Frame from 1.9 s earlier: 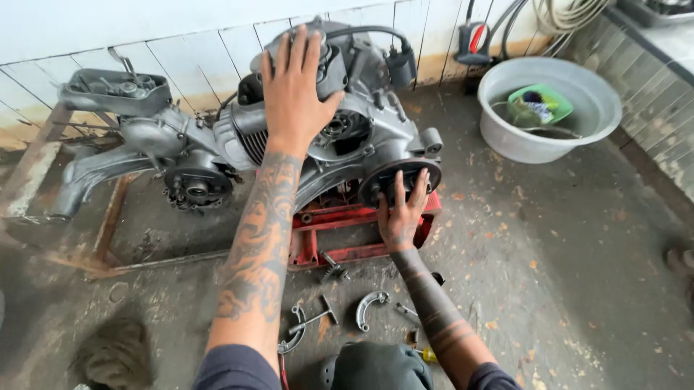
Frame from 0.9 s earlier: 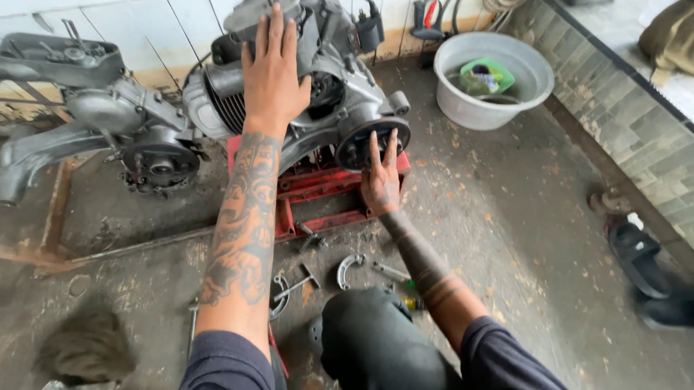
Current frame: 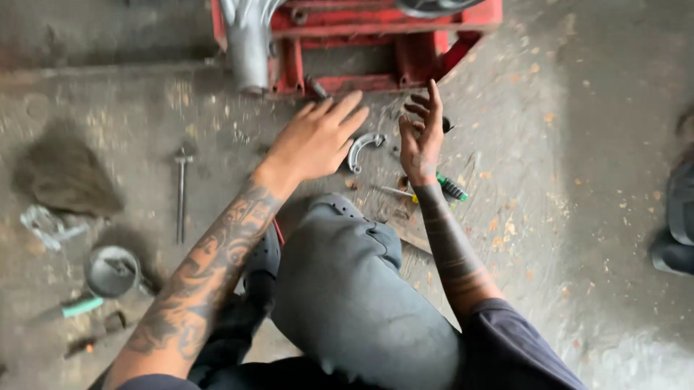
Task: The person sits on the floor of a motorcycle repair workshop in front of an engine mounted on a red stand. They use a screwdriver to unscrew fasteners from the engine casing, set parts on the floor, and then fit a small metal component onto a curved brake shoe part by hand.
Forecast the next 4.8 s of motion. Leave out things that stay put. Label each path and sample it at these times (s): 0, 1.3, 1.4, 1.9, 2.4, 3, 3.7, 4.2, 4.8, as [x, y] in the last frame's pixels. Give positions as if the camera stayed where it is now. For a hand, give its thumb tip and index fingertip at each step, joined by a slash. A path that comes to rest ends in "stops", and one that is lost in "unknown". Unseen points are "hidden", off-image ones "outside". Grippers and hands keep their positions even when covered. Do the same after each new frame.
green-handled screwdriver: [442, 181] [442, 181] [442, 181] [442, 181] [442, 181] [442, 181] [442, 181] [429, 155] [488, 174]
left hand: [349, 142]/[367, 106] [306, 170]/[305, 156] [297, 171]/[298, 161] [303, 167]/[305, 159] [347, 172]/[348, 164] [371, 177]/[373, 171] [361, 169]/[365, 175] [360, 166]/[362, 169] [349, 169]/[350, 173]
right hand: [402, 119]/[434, 84] [351, 173]/[350, 159] [348, 174]/[345, 160] [337, 172]/[334, 162] [387, 176]/[385, 168] [391, 169]/[397, 166] [388, 175]/[392, 163] [422, 168]/[425, 161] [499, 182]/[505, 185]

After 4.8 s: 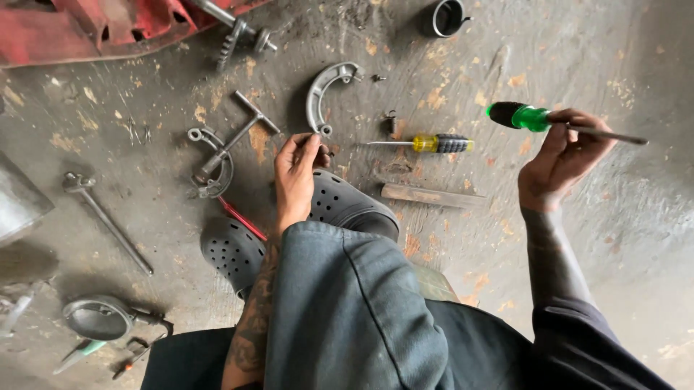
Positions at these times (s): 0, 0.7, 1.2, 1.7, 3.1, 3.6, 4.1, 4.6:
green-handled screwdriver: [542, 120] [479, 104] outside hidden [444, 55] [382, 48] [360, 12] [364, 26]
left hand: [315, 138]/[319, 139] [192, 180]/[200, 177] unknown
right hand: [562, 117]/[574, 120] [474, 121]/[500, 109] unknown

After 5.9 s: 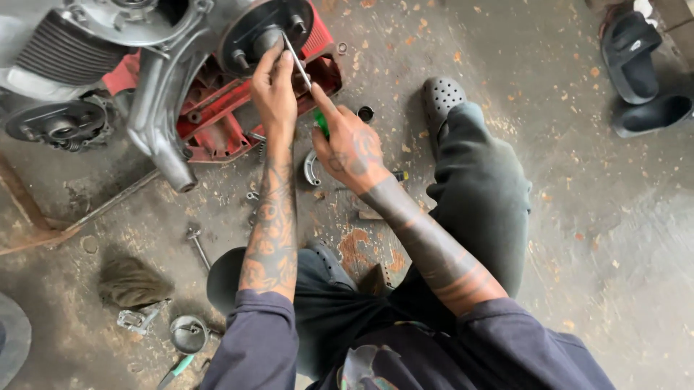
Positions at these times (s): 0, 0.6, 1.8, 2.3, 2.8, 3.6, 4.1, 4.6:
green-handled screwdriver: [318, 110] [324, 113] [317, 98] [318, 93] [314, 89] [308, 88] [313, 96] [306, 88]
small screw: [283, 32] [291, 50] [288, 36] [282, 30] [269, 29] [263, 39] [266, 38] [258, 35]
left hand: [286, 57]/[285, 40] [297, 71]/[300, 49] [298, 70]/[286, 40] [309, 90]/[314, 85] [312, 81]/[318, 89] [308, 86]/[308, 83] [306, 85]/[309, 84] [302, 80]/[305, 80]
right hand: [319, 135]/[318, 86] [331, 134]/[325, 89] [320, 123]/[317, 79] [314, 108]/[325, 82] [305, 114]/[323, 87] [318, 115]/[335, 87] [323, 109]/[335, 91] [324, 99]/[328, 91]

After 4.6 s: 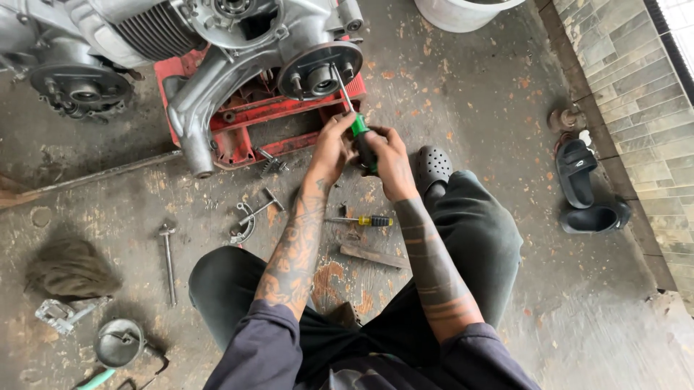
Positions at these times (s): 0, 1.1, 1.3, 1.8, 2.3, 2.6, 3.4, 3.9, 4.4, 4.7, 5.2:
green-handled screwdriver: [356, 120] [352, 117] [353, 115] [359, 115] [358, 117] [360, 122] [370, 121] stops
small screw: [333, 66] [333, 57] [336, 57] [338, 56] [339, 60] [339, 66] [351, 70] stops
left hand: [356, 112]/[355, 113] [358, 103]/[356, 110] [362, 105]/[360, 110] [366, 103]/[366, 108] [365, 110]/[364, 110] [369, 113]/[364, 116] [307, 113]/[309, 100] [256, 106]/[224, 74] [249, 99]/[224, 75] stops
right hand: [370, 133]/[372, 128] [359, 130]/[362, 128] [369, 126]/[361, 133] [379, 123]/[367, 130] [377, 125]/[366, 124] [355, 141]/[369, 121] [366, 152]/[379, 121] [363, 149]/[376, 118] [366, 148]/[373, 117] [368, 147]/[374, 116] [368, 140]/[374, 114]

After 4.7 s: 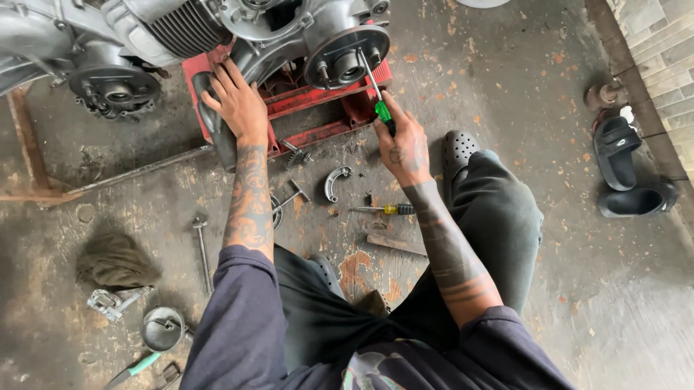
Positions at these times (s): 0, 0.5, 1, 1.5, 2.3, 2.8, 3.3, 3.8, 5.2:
green-handled screwdriver: [381, 105] [379, 101] [382, 104] [384, 96] [389, 101] [418, 113] [447, 123] [437, 123] [342, 152]
small screw: [361, 174] [361, 174] [361, 174] [361, 174] [361, 174] [361, 174] hidden hidden [305, 97]
left hand: [252, 84]/[224, 60] [250, 83]/[223, 60] [251, 81]/[226, 54] [252, 84]/[224, 52] [245, 77]/[222, 56] [346, 167]/[350, 156] [363, 171]/[364, 170] [360, 163]/[359, 162] [300, 102]/[301, 89]
right hand: [380, 126]/[385, 93] [380, 119]/[385, 91] [380, 127]/[388, 91] [382, 115]/[387, 85] [387, 117]/[396, 84] [416, 127]/[422, 103] [444, 139]/[450, 114] [435, 138]/[440, 114] [344, 176]/[346, 138]

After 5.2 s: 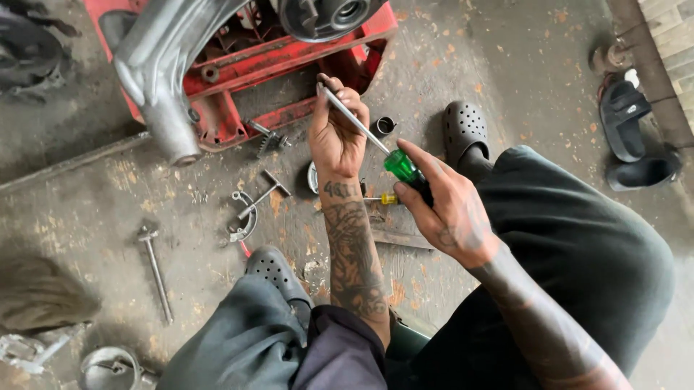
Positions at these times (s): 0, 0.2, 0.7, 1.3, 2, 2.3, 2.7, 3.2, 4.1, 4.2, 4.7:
green-handled screwdriver: [396, 160] [398, 163] [405, 156] [397, 159] [388, 145] [384, 129] [376, 124] [372, 117] [370, 116] [371, 115] [365, 117]
small screw: [322, 86] [322, 87] [331, 88] [326, 75] [331, 56] [343, 44] [343, 33] [343, 32] [344, 36] [345, 35] [357, 43]
left hand: [319, 93]/[321, 76] [317, 92]/[320, 75] [321, 89]/[319, 83] [317, 89]/[322, 76] [306, 83]/[328, 58] [316, 76]/[329, 43] [325, 75]/[324, 36] [331, 73]/[321, 29] [329, 76]/[322, 37] [329, 75]/[322, 36] [339, 87]/[346, 71]
right hand: [399, 191]/[401, 143] [401, 193]/[400, 145] [411, 183]/[411, 137] [398, 186]/[403, 139] [387, 172]/[392, 129] [378, 155]/[390, 111] [369, 144]/[383, 99] [365, 143]/[387, 101] [362, 141]/[387, 107] [363, 139]/[387, 105] [379, 128]/[374, 114]

